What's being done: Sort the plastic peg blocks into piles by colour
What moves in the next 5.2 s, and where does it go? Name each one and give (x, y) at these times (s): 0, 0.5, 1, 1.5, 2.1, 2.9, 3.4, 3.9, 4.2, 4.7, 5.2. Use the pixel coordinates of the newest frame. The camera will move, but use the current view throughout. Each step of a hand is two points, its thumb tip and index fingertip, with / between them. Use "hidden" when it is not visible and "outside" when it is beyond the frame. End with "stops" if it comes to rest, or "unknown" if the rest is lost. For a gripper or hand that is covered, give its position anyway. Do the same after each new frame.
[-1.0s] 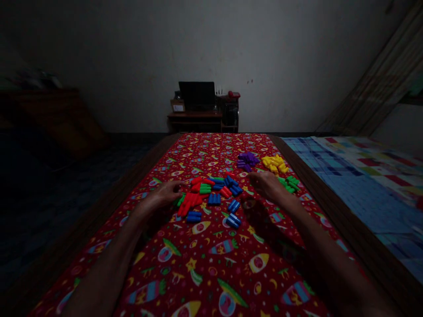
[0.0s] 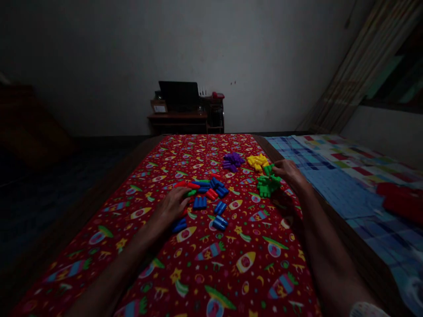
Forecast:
green peg block: (191, 193) (200, 192) (262, 179) hidden hidden hidden hidden hidden hidden hidden hidden
green peg block: (202, 182) (202, 182) (202, 182) (202, 182) (199, 178) (274, 178) hidden hidden hidden hidden hidden
blue peg block: (204, 188) (204, 188) (204, 188) (204, 188) (204, 188) (204, 188) (204, 188) (204, 188) (204, 188) (194, 197) (198, 199)
red peg block: hidden hidden hidden hidden hidden hidden (215, 178) (230, 177) (232, 178) (237, 183) (237, 183)
left hand: (189, 198)/(194, 192) (200, 193)/(198, 189) (193, 195)/(198, 192) (190, 182)/(194, 179) (204, 180)/(200, 185) (184, 192)/(189, 190) (182, 190)/(185, 183) (177, 191)/(183, 186) (177, 190)/(183, 186) (182, 191)/(184, 183) (187, 188)/(189, 187)
right hand: (273, 170)/(272, 174) (251, 169)/(251, 177) (266, 180)/(259, 179) unknown

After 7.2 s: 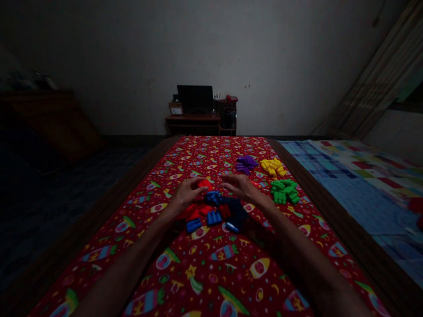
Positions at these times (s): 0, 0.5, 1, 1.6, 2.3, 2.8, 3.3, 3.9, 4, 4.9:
red peg block: (205, 185) (242, 185) (245, 185) hidden hidden hidden hidden hidden hidden hidden
red peg block: (206, 210) (207, 209) (211, 192) (231, 179) (243, 183) (244, 185) hidden hidden hidden hidden
red peg block: (194, 210) hidden hidden (210, 192) (217, 190) (193, 210) (209, 196) (217, 200) (226, 190) hidden
red peg block: (192, 216) hidden hidden hidden hidden (185, 217) (202, 208) (209, 209) (210, 209) (215, 193)
left hand: (208, 188)/(207, 181) (204, 215)/(205, 209) (214, 197)/(215, 190) (214, 196)/(210, 200) (214, 192)/(214, 192) (192, 209)/(194, 202) (208, 201)/(209, 188) (215, 205)/(216, 195) (213, 206)/(215, 196) (214, 189)/(212, 184)
right hand: (222, 186)/(218, 179) (246, 184)/(240, 184) (216, 193)/(212, 187) (231, 180)/(227, 177) (242, 176)/(239, 177) (257, 186)/(254, 189) (222, 192)/(222, 194) (221, 199)/(217, 198) (228, 191)/(226, 192) (219, 194)/(215, 189)

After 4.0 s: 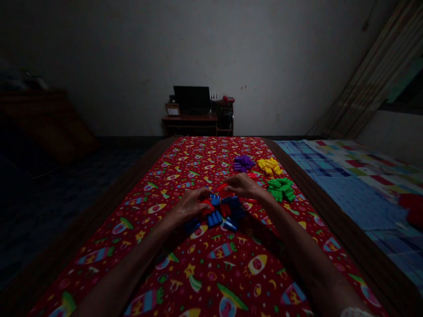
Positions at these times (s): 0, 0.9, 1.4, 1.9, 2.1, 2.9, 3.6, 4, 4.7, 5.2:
blue peg block: (215, 200) (215, 200) (215, 200) (215, 200) (216, 202) (213, 203) (210, 203) (197, 209) hidden hidden
red peg block: (225, 210) (225, 210) (225, 210) (225, 210) (225, 210) (224, 206) (252, 186) hidden hidden hidden
red peg block: (208, 209) (212, 193) (252, 177) (250, 177) hidden hidden hidden hidden hidden hidden
left hand: (211, 206)/(213, 196) (211, 189)/(210, 184) (208, 192)/(214, 192) (210, 196)/(217, 197) (216, 204)/(222, 202) (220, 205)/(219, 203) (251, 228)/(254, 213) (228, 213)/(229, 208) (222, 212)/(227, 206) (218, 214)/(223, 210)
right hand: (226, 191)/(223, 192) (217, 194)/(213, 189) (257, 180)/(255, 179) (253, 180)/(248, 175) (252, 179)/(247, 180) (231, 194)/(223, 194) (254, 180)/(255, 185) (256, 185)/(257, 189) (238, 200)/(242, 181) (236, 195)/(239, 180)

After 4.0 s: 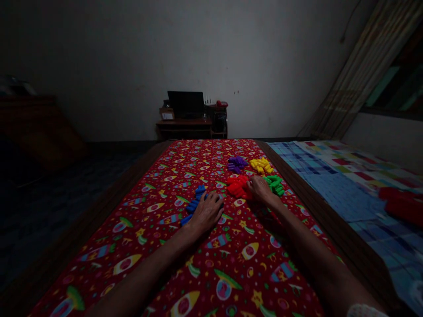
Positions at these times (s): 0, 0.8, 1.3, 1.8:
left hand: (223, 209)/(224, 204) (217, 207)/(222, 201) (213, 210)/(219, 206) (203, 227)/(204, 206)
right hand: (249, 182)/(250, 186) (232, 197)/(236, 179) (231, 193)/(233, 178) (209, 219)/(205, 200)

